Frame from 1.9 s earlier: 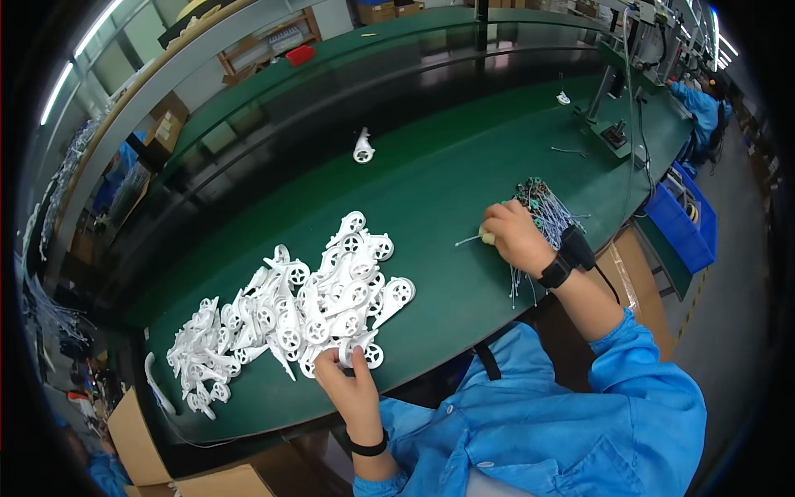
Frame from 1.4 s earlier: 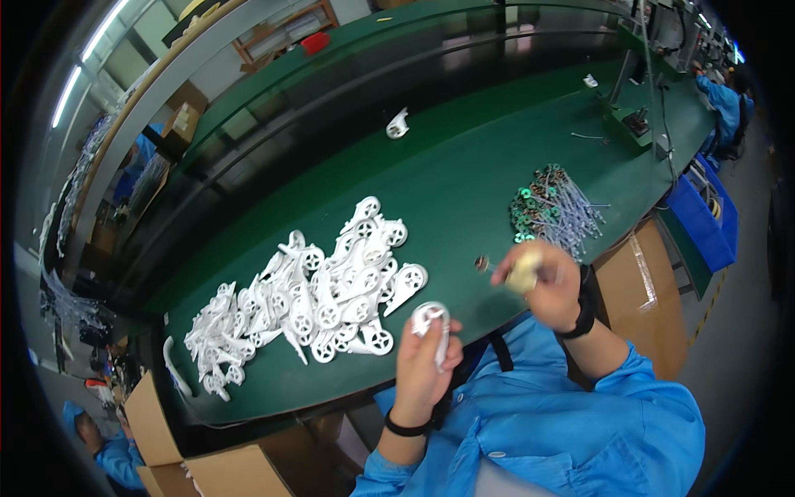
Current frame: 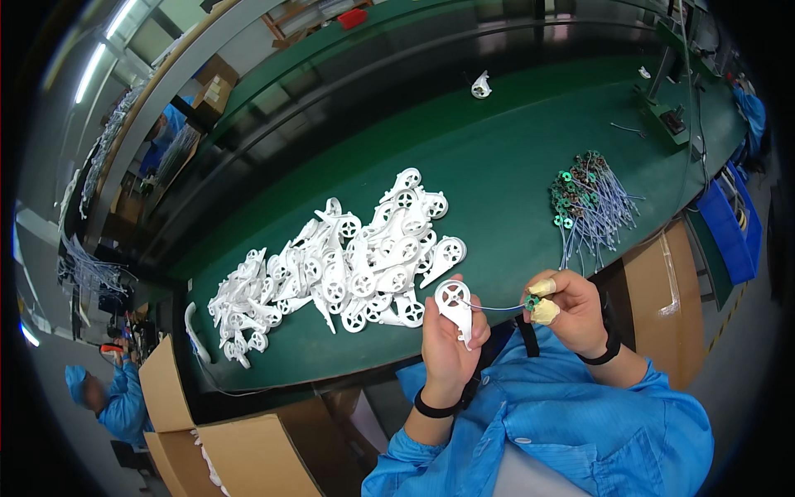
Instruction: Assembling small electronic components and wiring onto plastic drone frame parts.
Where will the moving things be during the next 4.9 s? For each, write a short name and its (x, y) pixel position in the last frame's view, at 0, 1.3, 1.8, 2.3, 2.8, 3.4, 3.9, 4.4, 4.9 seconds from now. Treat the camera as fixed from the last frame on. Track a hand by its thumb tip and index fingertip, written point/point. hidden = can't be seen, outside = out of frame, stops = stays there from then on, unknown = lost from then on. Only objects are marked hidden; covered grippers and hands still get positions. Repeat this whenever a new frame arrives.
white plastic drone arm: (456, 306) (484, 297) (483, 298) (482, 301) (482, 307) (483, 308) (479, 323) (481, 326) (484, 319)
motor stator with blue wire: (529, 302) (496, 298) (498, 298) (495, 299) (492, 306) (494, 309) (488, 311) (489, 317) (483, 312)
left hand: (426, 299)/(459, 277) (480, 313)/(480, 278) (486, 312)/(481, 276) (484, 313)/(489, 282) (506, 319)/(486, 292) (500, 317)/(493, 297) (460, 300)/(495, 291) (467, 303)/(505, 300) (477, 309)/(500, 296)
right hand: (538, 315)/(536, 293) (505, 313)/(500, 296) (511, 307)/(504, 291) (507, 308)/(504, 298) (505, 306)/(504, 306) (512, 310)/(505, 307) (505, 321)/(499, 308) (509, 322)/(498, 315) (506, 328)/(502, 318)

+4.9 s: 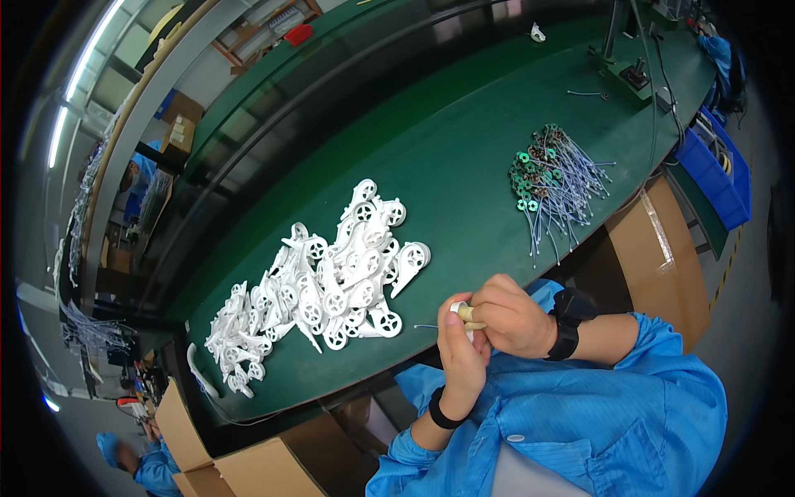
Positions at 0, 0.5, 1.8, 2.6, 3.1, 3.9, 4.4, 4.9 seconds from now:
white plastic drone arm: (461, 317) (445, 316) (447, 295) (408, 129) (408, 129) (408, 129) (408, 129) (399, 90)
white plastic drone arm: hidden hidden hidden hidden (398, 272) (428, 269) (442, 296) (452, 297)
small copper stator coil: hidden hidden hidden hidden hidden (550, 148) (429, 143) hidden
left hand: (447, 312)/(470, 293) (412, 303)/(462, 287) (438, 308)/(443, 285) (415, 305)/(410, 291) (422, 283)/(414, 271) (444, 286)/(436, 281) (455, 306)/(443, 300) (465, 310)/(453, 301)
right hand: (479, 326)/(472, 317) (463, 315)/(454, 304) (462, 308)/(461, 302) (475, 134)/(476, 128) (517, 190)/(513, 179) (545, 135)/(541, 122) (437, 133)/(422, 136) (413, 116)/(410, 111)

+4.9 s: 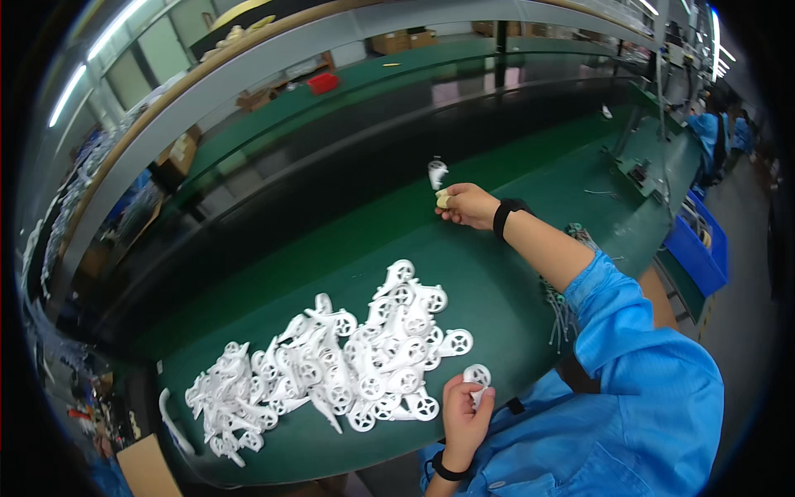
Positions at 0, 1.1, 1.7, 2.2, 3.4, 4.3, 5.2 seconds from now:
white plastic drone arm: (437, 174) (557, 157) stops
white plastic drone arm: (477, 380) (464, 382) (468, 391) (467, 384) (503, 381) (490, 374) (520, 370)
motor stator with blue wire: hidden hidden hidden (574, 283) (525, 368) (581, 339) (530, 370)
left hand: (490, 392)/(479, 385) (478, 391)/(455, 380) (483, 400)/(463, 389) (484, 392)/(458, 387) (522, 378)/(492, 361) (469, 371)/(485, 350) (514, 382)/(505, 352)
right hand: (442, 201)/(437, 195) (616, 206)/(616, 201) (589, 279)/(589, 269) (577, 291)/(578, 288) (537, 383)/(530, 360) (579, 353)/(584, 327) (536, 378)/(540, 360)

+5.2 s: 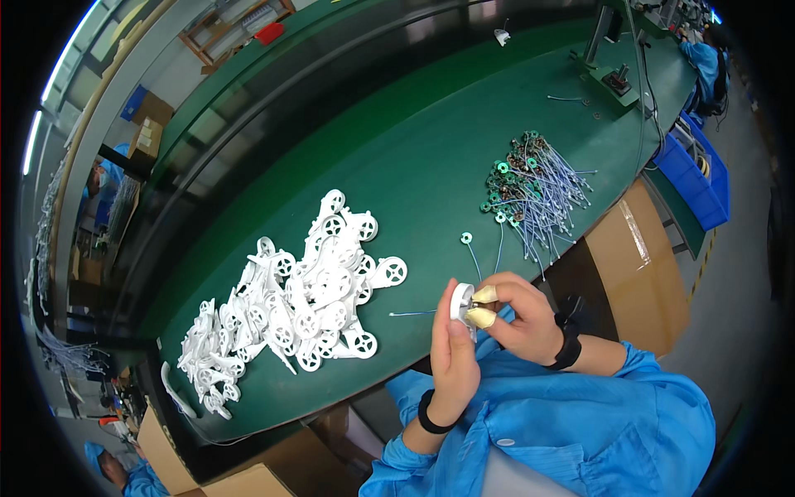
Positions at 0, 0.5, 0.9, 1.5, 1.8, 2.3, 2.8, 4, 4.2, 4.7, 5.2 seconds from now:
white plastic drone arm: (462, 304) (471, 305) (460, 309) (443, 302) (440, 312) (444, 309) (429, 301) (403, 79) stops
motor stator with blue wire: (472, 306) (478, 306) (467, 309) (446, 299) (438, 301) (448, 305) (434, 296) hidden hidden hidden hidden
white plastic drone arm: hidden hidden hidden hidden hidden hidden hidden (276, 282) (324, 291) (443, 299) (460, 303)
motor stator with blue wire: (466, 239) (466, 239) (466, 239) (466, 239) (466, 239) (466, 239) (466, 239) (470, 223) (499, 222) (528, 288) (471, 302)
left hand: (449, 319)/(447, 282) (477, 329)/(455, 285) (470, 325)/(457, 293) (449, 314)/(449, 292) (401, 316)/(453, 312) (430, 325)/(446, 292) (430, 318)/(427, 287) (286, 277)/(272, 264) (325, 294)/(338, 285) (417, 304)/(443, 279) (456, 323)/(442, 283)
right hand: (482, 315)/(483, 294) (484, 308)/(481, 295) (483, 311)/(476, 307) (466, 303)/(464, 299) (476, 302)/(465, 283) (463, 310)/(457, 303) (438, 305)/(435, 282) (466, 234)/(471, 226) (498, 234)/(495, 219) (534, 308)/(537, 275) (478, 314)/(484, 299)

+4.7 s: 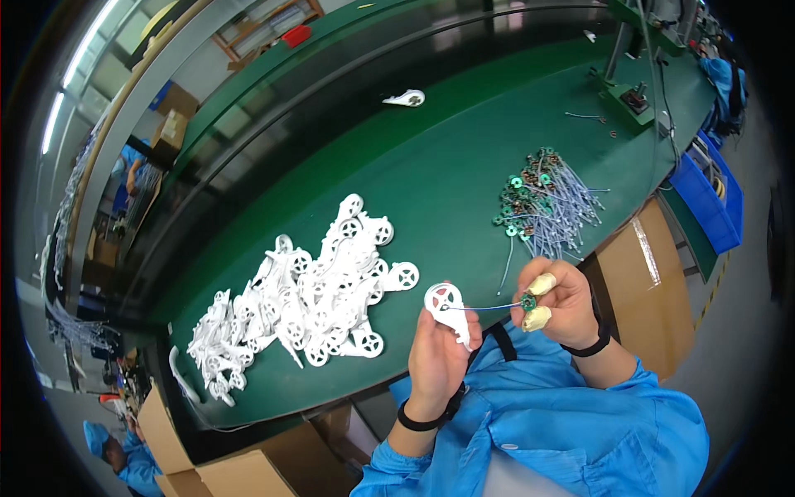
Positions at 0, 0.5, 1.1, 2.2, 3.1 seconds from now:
white plastic drone arm: (447, 308) (464, 312) (463, 316) (450, 320) (442, 325)
motor stator with blue wire: (528, 302) (473, 313) (469, 318) (457, 320) (444, 317)
left hand: (421, 311)/(448, 289) (457, 331)/(447, 293) (467, 336)/(450, 294) (461, 334)/(451, 304) (407, 327)/(457, 330)
right hand: (532, 322)/(537, 290) (479, 325)/(485, 310) (480, 321)/(473, 314) (471, 321)/(468, 319) (469, 324)/(457, 307)

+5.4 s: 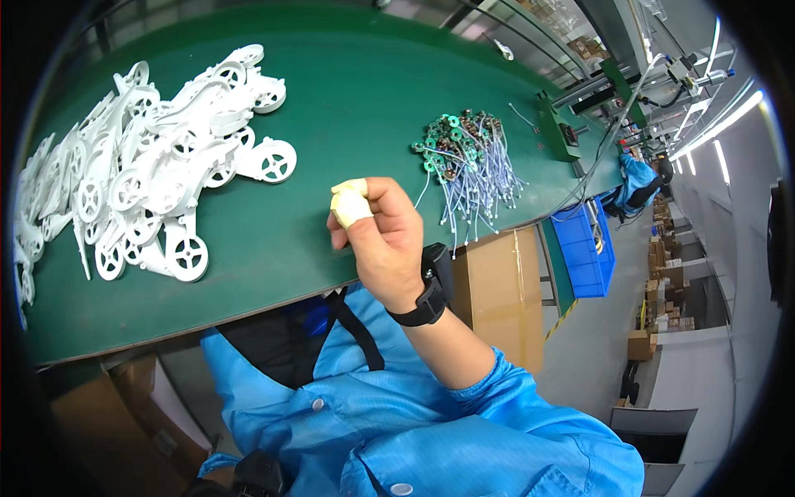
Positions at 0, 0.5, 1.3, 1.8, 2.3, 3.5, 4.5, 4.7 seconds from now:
white plastic drone arm: hidden hidden hidden (243, 132) (358, 224) (337, 289) (346, 309) (351, 310)
motor stator with blue wire: hidden hidden (468, 125) (551, 186) (502, 243) (440, 294) (408, 296) (403, 296)
right hand: (346, 212)/(342, 194) (372, 221)/(371, 197) (480, 138)/(476, 117) (552, 210)/(551, 165) (501, 259)/(505, 222) (441, 311)/(462, 299) (402, 320)/(425, 271) (407, 321)/(425, 274)

